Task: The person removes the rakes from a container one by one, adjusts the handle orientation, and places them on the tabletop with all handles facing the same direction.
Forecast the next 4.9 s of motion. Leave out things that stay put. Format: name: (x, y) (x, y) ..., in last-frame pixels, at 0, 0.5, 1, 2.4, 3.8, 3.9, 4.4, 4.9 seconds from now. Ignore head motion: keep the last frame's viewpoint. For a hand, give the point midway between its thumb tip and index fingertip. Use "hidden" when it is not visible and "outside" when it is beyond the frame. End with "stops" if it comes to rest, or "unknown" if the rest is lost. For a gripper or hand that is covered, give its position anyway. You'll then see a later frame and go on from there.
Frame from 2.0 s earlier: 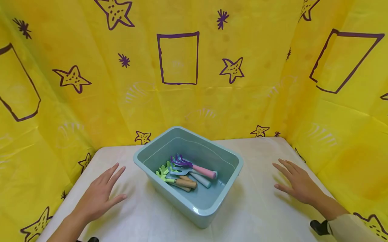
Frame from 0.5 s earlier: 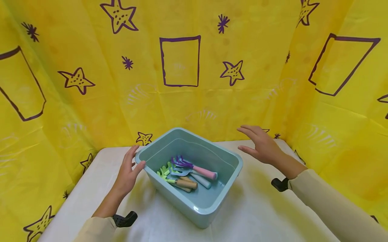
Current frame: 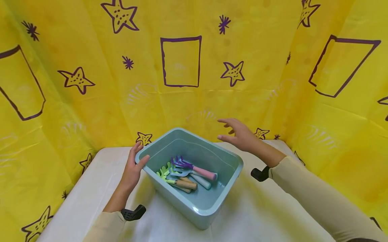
purple rake with pink handle: (195, 168) (195, 168) (195, 168) (190, 176) (187, 164) (188, 163) (186, 154) (198, 138)
right hand: (215, 130) (194, 135) (184, 144) (184, 178) (184, 168) (184, 166) (187, 157) (201, 143)

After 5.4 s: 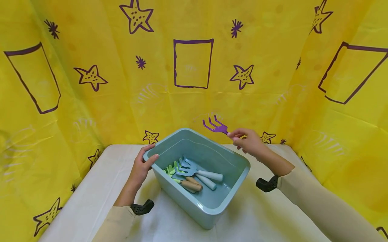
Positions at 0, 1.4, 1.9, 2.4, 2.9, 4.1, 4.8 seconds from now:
purple rake with pink handle: (229, 134) (258, 165) (256, 166) (256, 168) (255, 164) (252, 160) (251, 159)
right hand: (229, 139) (258, 170) (256, 172) (260, 184) (258, 177) (257, 171) (255, 146)

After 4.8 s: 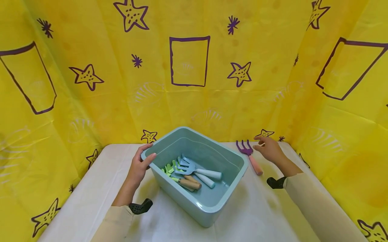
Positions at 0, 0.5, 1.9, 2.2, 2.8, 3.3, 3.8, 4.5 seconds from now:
pale teal rake: (198, 171) (198, 171) (198, 171) (198, 171) (198, 171) (197, 169) (196, 165) (189, 158)
right hand: (253, 144) (238, 122) (183, 153) (186, 159) (190, 170) (193, 176) (193, 171) (189, 164)

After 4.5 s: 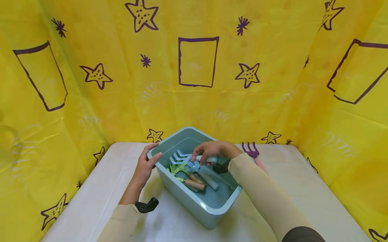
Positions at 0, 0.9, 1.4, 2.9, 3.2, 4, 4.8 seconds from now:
pale teal rake: (195, 158) (207, 141) (231, 135) (270, 162) (273, 167) (275, 170) (276, 172)
right hand: (195, 165) (207, 149) (227, 143) (269, 165) (273, 170) (277, 175) (276, 176)

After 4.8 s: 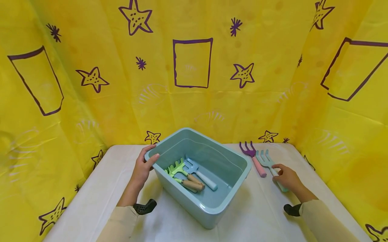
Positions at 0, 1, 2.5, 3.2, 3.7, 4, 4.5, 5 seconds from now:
right hand: (273, 175) (271, 150) (199, 128) (182, 149) (180, 168) (182, 177) (187, 187) (186, 183)

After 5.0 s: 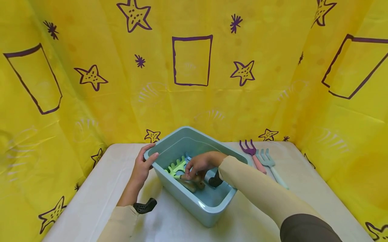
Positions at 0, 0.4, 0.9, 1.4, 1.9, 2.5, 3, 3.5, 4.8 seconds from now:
lime green rake with wooden handle: (183, 179) (183, 178) (180, 167) (180, 159) (179, 150) (182, 134) (190, 123) (211, 123) (266, 145)
right hand: (186, 181) (187, 184) (183, 175) (181, 168) (179, 158) (180, 143) (187, 131) (210, 132) (267, 153)

